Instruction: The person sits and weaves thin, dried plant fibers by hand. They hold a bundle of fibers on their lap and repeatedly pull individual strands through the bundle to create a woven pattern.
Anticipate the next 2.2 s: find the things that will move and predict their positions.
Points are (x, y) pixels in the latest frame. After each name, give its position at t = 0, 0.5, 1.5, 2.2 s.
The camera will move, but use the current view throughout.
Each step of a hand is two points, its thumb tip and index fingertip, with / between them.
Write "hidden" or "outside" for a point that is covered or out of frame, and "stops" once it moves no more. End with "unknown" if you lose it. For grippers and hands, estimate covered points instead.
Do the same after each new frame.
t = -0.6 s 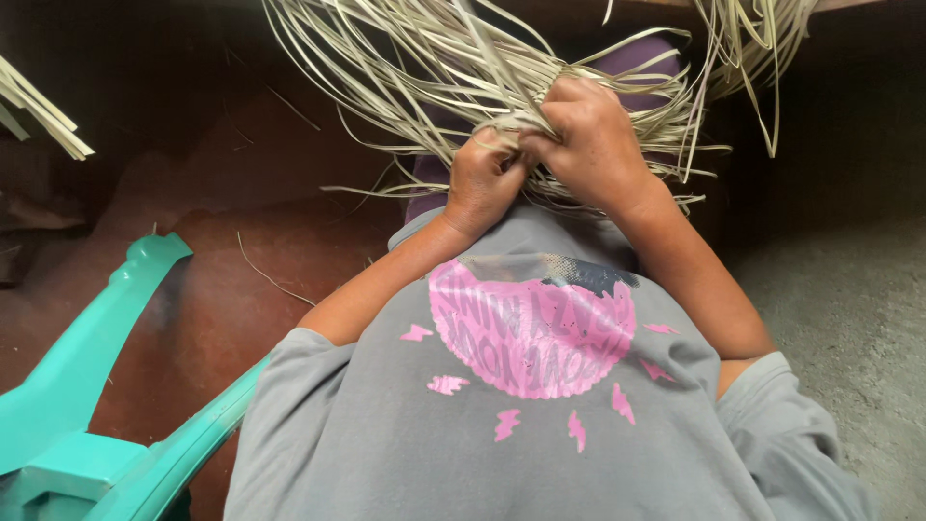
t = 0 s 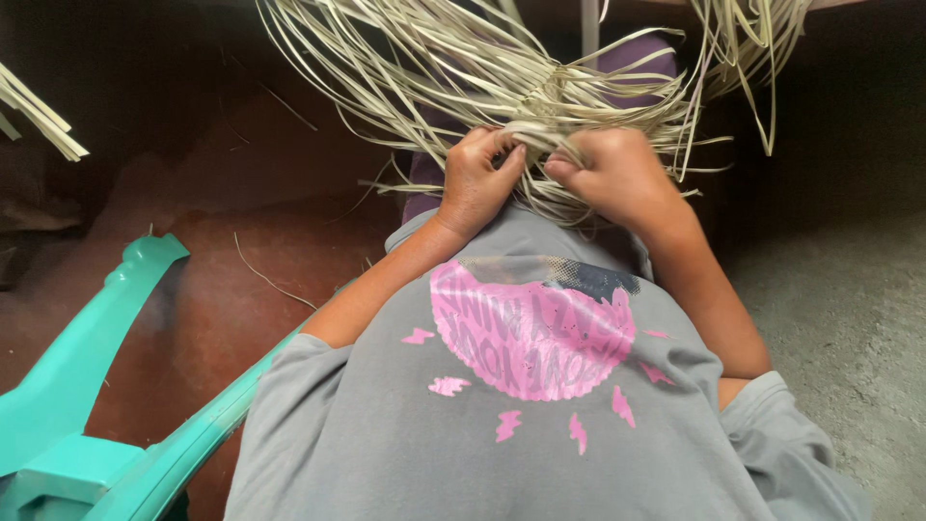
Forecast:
single dried fiber strand: (589, 65) (556, 73) (594, 49) (491, 168)
left hand: (521, 149)/(519, 150) (522, 145)/(522, 143) (519, 136)/(514, 149) (535, 133)/(525, 132)
right hand: (548, 175)/(574, 178) (536, 169)/(545, 173) (552, 192)/(540, 183) (414, 268)/(419, 263)

